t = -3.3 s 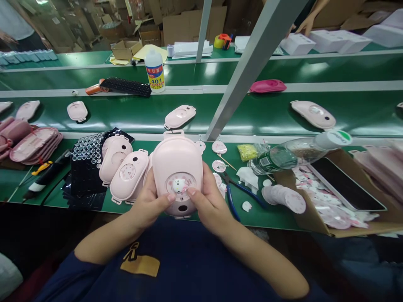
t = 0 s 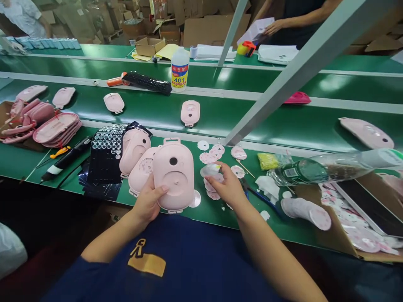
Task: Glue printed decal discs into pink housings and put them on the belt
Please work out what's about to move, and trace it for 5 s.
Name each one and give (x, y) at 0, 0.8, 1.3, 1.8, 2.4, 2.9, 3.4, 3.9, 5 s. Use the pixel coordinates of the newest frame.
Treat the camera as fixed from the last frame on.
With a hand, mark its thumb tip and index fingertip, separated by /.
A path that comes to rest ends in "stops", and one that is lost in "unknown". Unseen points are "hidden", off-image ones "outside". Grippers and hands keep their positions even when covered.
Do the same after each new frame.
pink housing with round hole: (173, 175) (87, 170) (78, 191) (198, 184) (155, 168) (170, 175) (181, 175) (181, 180) hidden
small clear glue bottle: (212, 172) (199, 171) stops
printed decal disc: hidden hidden hidden hidden hidden (212, 181) (185, 190) (183, 190) hidden
left hand: (168, 184)/(165, 166) (91, 185)/(80, 147) (120, 205)/(143, 156) (179, 190)/(179, 171) (152, 180)/(150, 161) (165, 185)/(164, 163) (181, 200)/(179, 170) (180, 198)/(182, 175) (156, 133)/(157, 126)
right hand: (206, 175)/(207, 166) outside (198, 284)/(175, 216) (235, 187)/(217, 148) (215, 188)/(209, 185) (223, 186)/(216, 186) (187, 204)/(183, 189) (189, 206)/(182, 197) unknown

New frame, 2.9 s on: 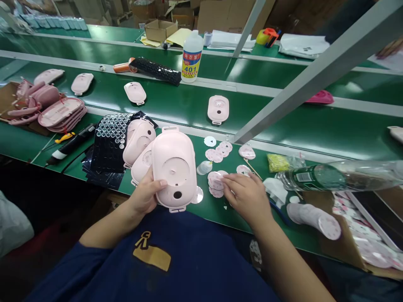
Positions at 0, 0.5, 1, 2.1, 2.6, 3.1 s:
pink housing with round hole: (174, 169) (186, 170) (186, 176) hidden hidden (274, 199)
pink housing with square hole: (135, 92) (135, 92) (135, 92) (135, 92) (135, 98) (136, 106)
printed decal disc: (217, 179) (190, 186) (187, 186) hidden hidden (268, 211)
left hand: (169, 179)/(168, 156) (185, 196)/(185, 165) (184, 194)/(187, 170) (162, 124)/(164, 117) unknown
right hand: (228, 185)/(220, 184) (191, 201)/(187, 185) (193, 203)/(186, 193) unknown

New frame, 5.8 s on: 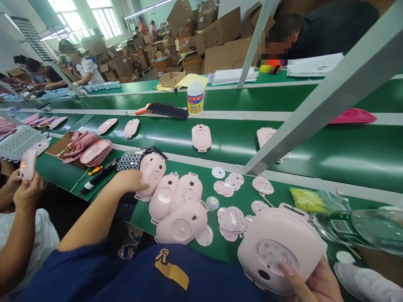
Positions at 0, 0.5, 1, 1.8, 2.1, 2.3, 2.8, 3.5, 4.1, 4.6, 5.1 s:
pink housing with round hole: (281, 249) (281, 250) (277, 242) (270, 229) (277, 234) (280, 239) (309, 264) (302, 253) (294, 245) (273, 226) (292, 251)
pink housing with round hole: (150, 174) (169, 123) (179, 130) (206, 133) stops
pink housing with square hole: (182, 224) (182, 224) (182, 224) (182, 224) (182, 224) (182, 224) (182, 224) (182, 224) (182, 224) (182, 224) (175, 210)
printed decal disc: (276, 256) (277, 260) (275, 253) (270, 243) (275, 244) (277, 248) (302, 269) (293, 261) (285, 254) (271, 234) (285, 259)
printed decal disc: (147, 196) (147, 196) (147, 196) (142, 221) (132, 182) (158, 133) hidden hidden hidden (208, 136) (208, 136)
left hand: (148, 184)/(142, 182) (165, 127)/(165, 130) (173, 134)/(170, 133) (139, 230)/(147, 225) (131, 186)/(140, 180) (158, 133)/(158, 132) unknown

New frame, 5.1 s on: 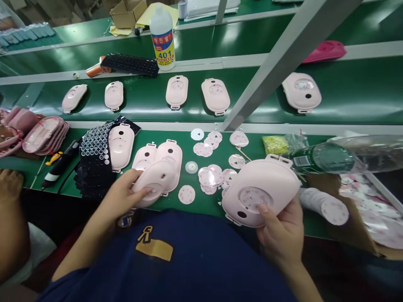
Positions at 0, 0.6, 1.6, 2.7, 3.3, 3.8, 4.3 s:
pink housing with round hole: (261, 192) hidden (212, 175) stops
pink housing with square hole: (156, 181) (127, 181) (121, 172) (81, 173) (83, 172) (86, 171) (90, 171)
printed decal disc: (254, 199) hidden hidden (231, 176) stops
printed decal disc: hidden hidden (205, 177) (145, 169) stops
left hand: (151, 186)/(147, 179) (116, 178)/(122, 169) (113, 170)/(116, 161) (74, 176)/(76, 165) (78, 175)/(79, 168) (82, 175)/(82, 166) (86, 174)/(86, 166)

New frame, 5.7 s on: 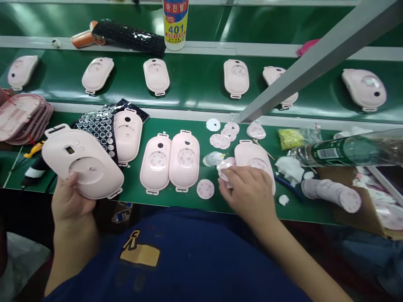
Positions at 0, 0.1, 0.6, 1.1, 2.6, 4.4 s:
pink housing with square hole: (82, 163) (82, 162) (84, 164) (71, 177) (245, 197) (289, 193)
printed decal disc: (226, 169) (225, 169) (223, 169) (127, 131) (122, 133) hidden
left hand: (85, 169)/(77, 155) (82, 167)/(76, 155) (80, 169)/(75, 159) (63, 183)/(63, 169) (141, 173)/(140, 159) unknown
right hand: (219, 179)/(218, 176) (227, 176)/(228, 172) (227, 177)/(221, 181) (135, 136)/(131, 138) (220, 214)/(220, 201) (278, 209)/(281, 199)

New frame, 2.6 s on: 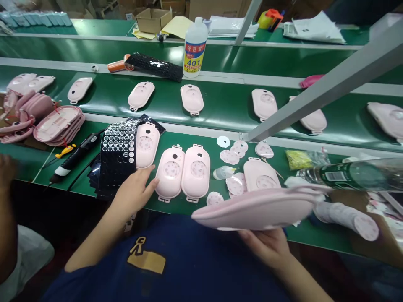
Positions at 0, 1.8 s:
pink housing with square hole: (258, 210) (302, 213)
right hand: (233, 225)/(233, 212) (291, 228)/(294, 219)

